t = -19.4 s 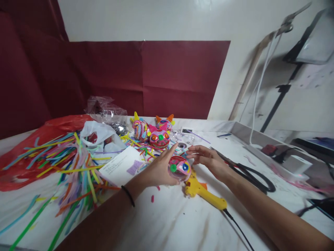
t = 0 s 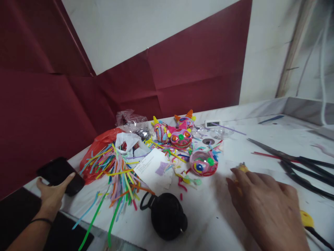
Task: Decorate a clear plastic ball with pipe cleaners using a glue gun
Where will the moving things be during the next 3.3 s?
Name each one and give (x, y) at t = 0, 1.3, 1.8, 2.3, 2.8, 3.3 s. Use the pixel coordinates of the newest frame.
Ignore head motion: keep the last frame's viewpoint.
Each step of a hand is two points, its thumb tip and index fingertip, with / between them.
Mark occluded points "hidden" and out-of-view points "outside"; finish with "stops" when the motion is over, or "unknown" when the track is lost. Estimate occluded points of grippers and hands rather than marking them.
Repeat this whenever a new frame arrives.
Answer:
white paper card with purple bow print: (155, 171) (156, 169) (144, 148) (147, 148) (152, 148) (152, 148)
round black lid with loop handle: (168, 216) (168, 216) (168, 216) (168, 216) (168, 216) (166, 209)
black smartphone: (62, 175) (55, 178) stops
left hand: (75, 173)/(48, 173) (149, 156)/(147, 153) (140, 136)/(138, 134) unknown
right hand: (232, 182)/(233, 180) (231, 181)/(231, 182) (230, 181)/(231, 183) (230, 181)/(229, 185) (234, 191)/(230, 192) (274, 207)/(269, 199)

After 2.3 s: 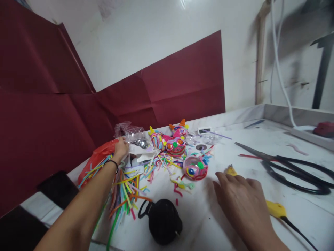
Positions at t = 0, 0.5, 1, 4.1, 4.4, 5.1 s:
round black lid with loop handle: (164, 221) (164, 221) (164, 215) hidden (86, 187) (99, 199)
right hand: (221, 183)/(220, 187) (225, 192)/(221, 193) (259, 204)/(254, 197) (194, 170)/(196, 151) (193, 168)/(198, 154) (191, 169)/(199, 153)

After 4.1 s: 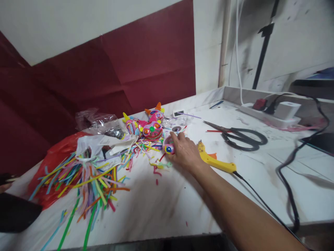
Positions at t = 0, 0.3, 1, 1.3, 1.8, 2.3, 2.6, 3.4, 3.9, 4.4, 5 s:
clear plastic ball decorated with pink pipe cleaners: (170, 146) (172, 148) (169, 148) (169, 149) (168, 150) (169, 146) (168, 139) (160, 141) (159, 145) (159, 142) (139, 136)
round black lid with loop handle: hidden (34, 202) (62, 209) (58, 211) (54, 208) (61, 198) (47, 206) stops
right hand: (169, 152)/(170, 134) (167, 151)/(171, 137) (166, 152)/(172, 136) (165, 153)/(171, 136) (165, 155)/(170, 137) (165, 150)/(172, 133) (161, 145)/(172, 129) (160, 145)/(167, 127) (156, 157)/(162, 127) (157, 156)/(166, 125) (187, 122)/(186, 122)

